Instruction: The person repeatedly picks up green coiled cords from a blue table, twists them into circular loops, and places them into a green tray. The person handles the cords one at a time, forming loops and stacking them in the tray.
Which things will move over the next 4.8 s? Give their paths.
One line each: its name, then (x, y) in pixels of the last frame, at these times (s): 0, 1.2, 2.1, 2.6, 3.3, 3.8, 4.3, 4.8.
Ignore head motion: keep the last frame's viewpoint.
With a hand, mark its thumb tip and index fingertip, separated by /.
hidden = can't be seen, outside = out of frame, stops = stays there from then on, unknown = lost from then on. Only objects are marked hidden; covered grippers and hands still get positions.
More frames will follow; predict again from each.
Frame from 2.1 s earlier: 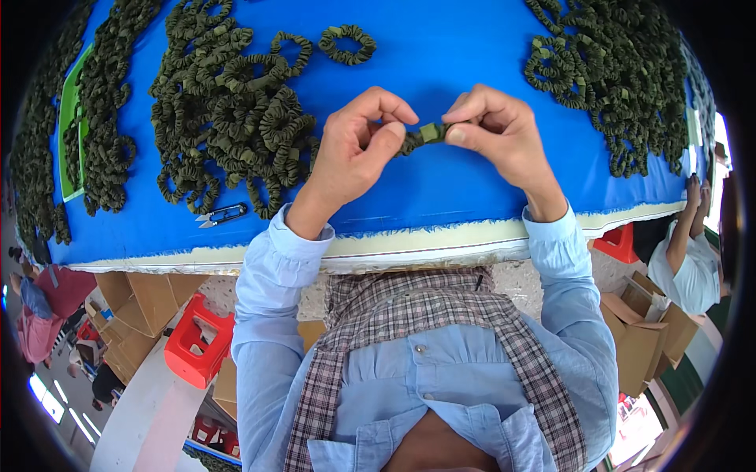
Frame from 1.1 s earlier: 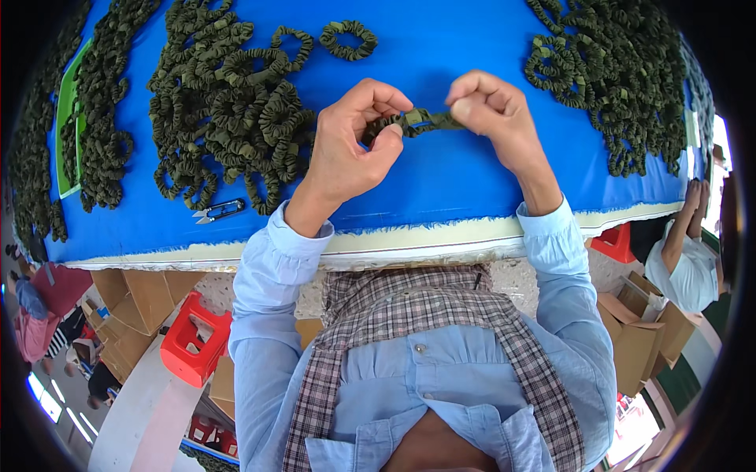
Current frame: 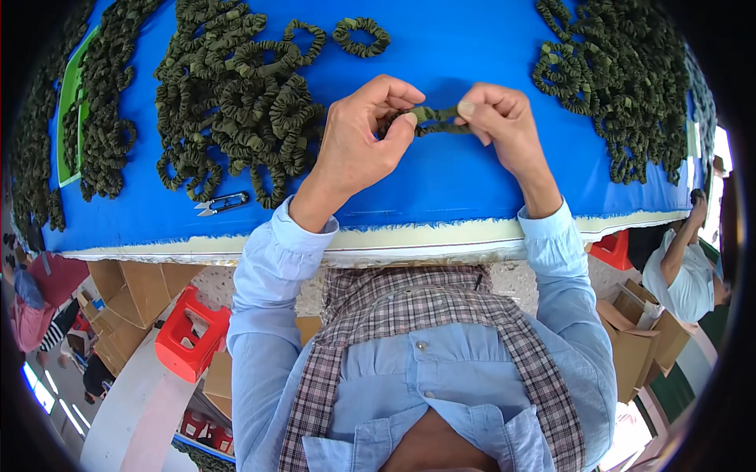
left hand: (411, 117)/(417, 101) (440, 132)/(433, 113) (410, 120)/(426, 105) (417, 118)/(415, 111) (406, 119)/(421, 114) (428, 131)/(423, 121) (413, 124)/(420, 107) (395, 104)/(409, 94)
right hand: (462, 109)/(458, 116) (448, 113)/(447, 127) (472, 106)/(469, 119) (476, 96)/(472, 108) (474, 98)/(469, 115) (460, 111)/(456, 124) (435, 123)/(433, 130) (476, 95)/(465, 108)

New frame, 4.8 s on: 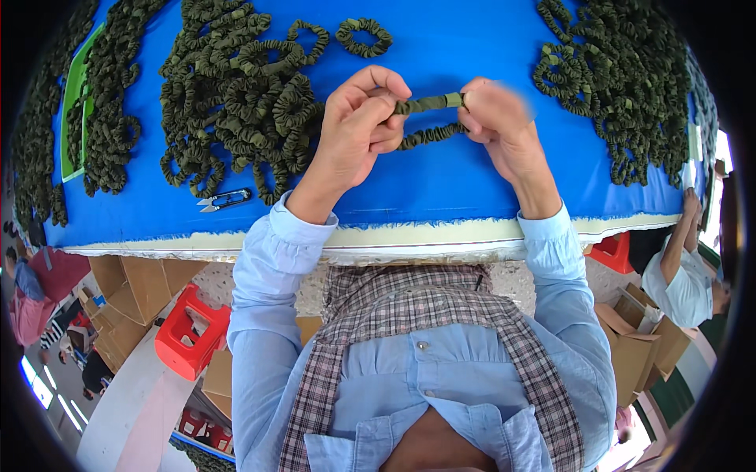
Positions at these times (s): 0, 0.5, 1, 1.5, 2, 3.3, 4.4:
dark green ruched fabric loop: (428, 120) (419, 127) (425, 130) (425, 131) (419, 133) (419, 128) (430, 126)
left hand: (396, 103)/(410, 94) (436, 126)/(429, 118) (412, 118)/(426, 110) (435, 132)/(426, 127) (436, 136)/(432, 121) (438, 127)/(433, 109) (428, 126)/(424, 101)
right hand: (476, 95)/(465, 108) (452, 109)/(455, 123) (441, 123)/(438, 127) (455, 116)/(455, 130) (452, 116)/(451, 131) (447, 114)/(449, 127) (459, 108)/(456, 124)

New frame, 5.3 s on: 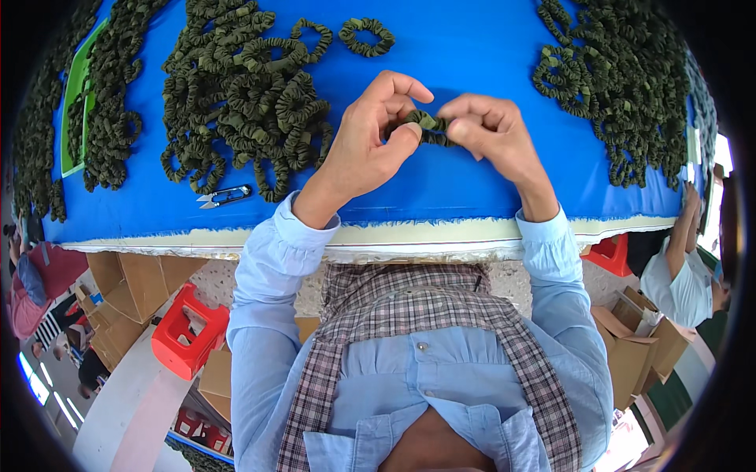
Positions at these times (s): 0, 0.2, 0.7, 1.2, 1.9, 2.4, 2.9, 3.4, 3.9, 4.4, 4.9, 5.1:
dark green ruched fabric loop: (425, 127) (434, 125) (424, 130) (432, 124) (417, 124) (441, 102) hidden hidden hidden hidden hidden hidden
dark green ruched fabric loop: hidden hidden hidden hidden outside outside outside outside (399, 18) (483, 114) (478, 104) (470, 99)
left hand: (411, 125)/(423, 101) (402, 121)/(414, 99) (440, 138)/(439, 116) (429, 129)/(420, 118) (412, 97)/(423, 97) (413, 103)/(418, 76) (417, 102)/(424, 87) (426, 113)/(435, 105) (399, 83)/(394, 61) (433, 88)/(432, 77) (415, 85)/(421, 80) (407, 78)/(409, 72)
right hand: (448, 121)/(447, 130) (462, 119)/(457, 125) (458, 120)/(455, 130) (469, 114)/(467, 127) (437, 112)/(438, 96) (463, 92)/(469, 78) (486, 58)/(488, 47) outside (411, 6)/(395, 12) (472, 103)/(456, 94) (501, 86)/(473, 81) (505, 84)/(475, 77)

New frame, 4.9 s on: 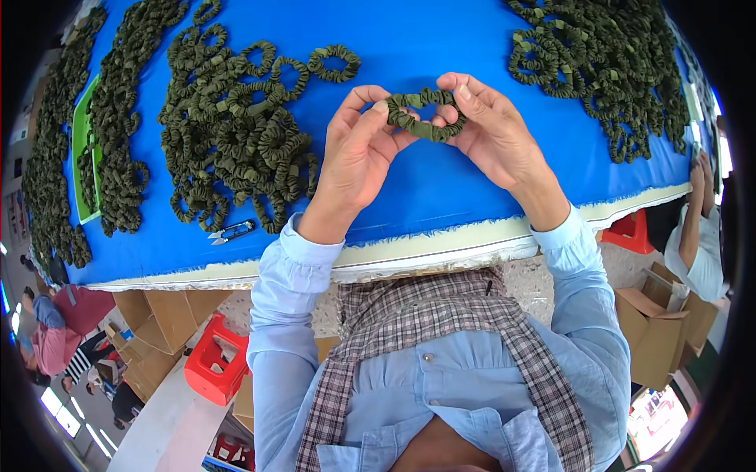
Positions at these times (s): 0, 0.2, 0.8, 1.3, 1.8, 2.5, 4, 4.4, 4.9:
dark green ruched fabric loop: (425, 114) (417, 111) (417, 121) (424, 149) (434, 137) (428, 132) (413, 140) stops
left hand: (381, 103)/(387, 97) (374, 98)/(375, 91) (377, 103)/(383, 96) (415, 121)/(420, 125) (406, 116)/(414, 113) (399, 126)/(406, 120) (414, 125)/(410, 109) (381, 108)/(397, 110) (423, 136)/(419, 127)
right hand: (465, 85)/(440, 86) (469, 83)/(441, 81) (464, 88)/(434, 82) (446, 126)/(425, 104) (480, 103)/(466, 83) (482, 96)/(469, 89) (436, 127)/(436, 143) (456, 101)/(456, 126) (448, 107)/(455, 131)

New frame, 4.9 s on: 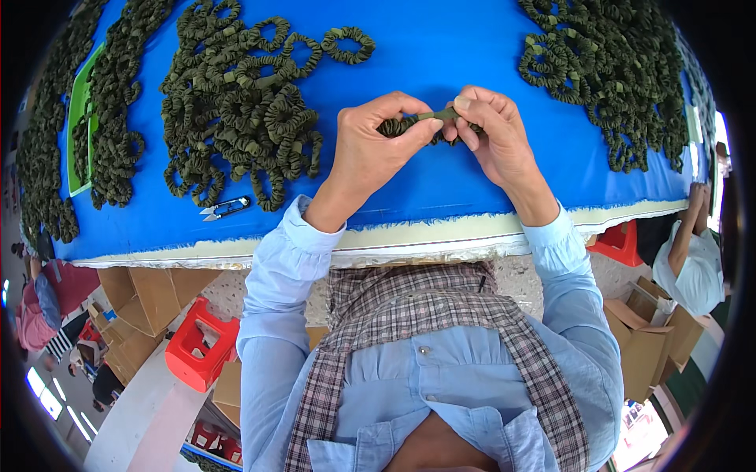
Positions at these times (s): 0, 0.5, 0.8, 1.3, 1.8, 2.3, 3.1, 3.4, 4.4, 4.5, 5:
left hand: (433, 124)/(429, 115) (419, 120)/(429, 105) (402, 113)/(420, 103) (437, 126)/(434, 113) (424, 122)/(417, 114) (404, 118)/(417, 112) (415, 121)/(420, 106) (416, 129)/(428, 100) (441, 128)/(437, 110) (440, 129)/(436, 113) (422, 130)/(421, 116)
right hand: (460, 98)/(464, 122) (438, 127)/(439, 143) (474, 99)/(469, 119) (453, 106)/(451, 127) (459, 109)/(464, 128) (482, 96)/(477, 110) (480, 98)/(473, 111) (448, 120)/(441, 133) (452, 115)/(447, 132) stops

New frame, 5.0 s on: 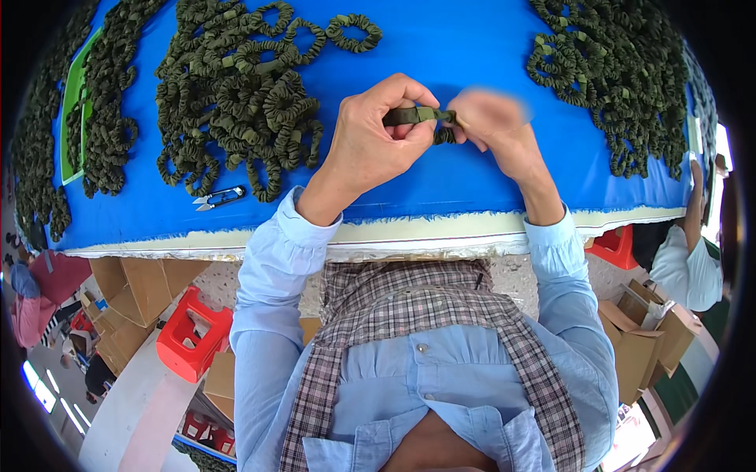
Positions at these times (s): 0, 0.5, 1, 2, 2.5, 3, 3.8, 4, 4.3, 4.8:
dark green ruched fabric loop: (428, 122) (436, 122) (433, 123) (432, 117) (433, 119) (490, 60) hidden hidden hidden hidden
dark green ruched fabric loop: (353, 32) (353, 32) (353, 32) (353, 32) (353, 32) (353, 32) (353, 32) (383, 52) (414, 70) (424, 97)
left hand: (427, 123)/(426, 109) (422, 127)/(437, 91) (434, 127)/(433, 120) (444, 119)/(441, 100) (439, 117)/(429, 112) (427, 97)/(421, 72) (364, 66)/(357, 60) (370, 65)/(365, 56) (387, 74)/(383, 60) (410, 84)/(412, 70)
right hand: (458, 111)/(453, 123) (468, 103)/(456, 114) (472, 107)/(464, 116) (458, 97)/(447, 118) (463, 94)/(450, 111) (511, 63)/(509, 51) (368, 22)/(373, 15) (402, 41)/(404, 41) (441, 67)/(435, 60) (439, 94)/(430, 82)

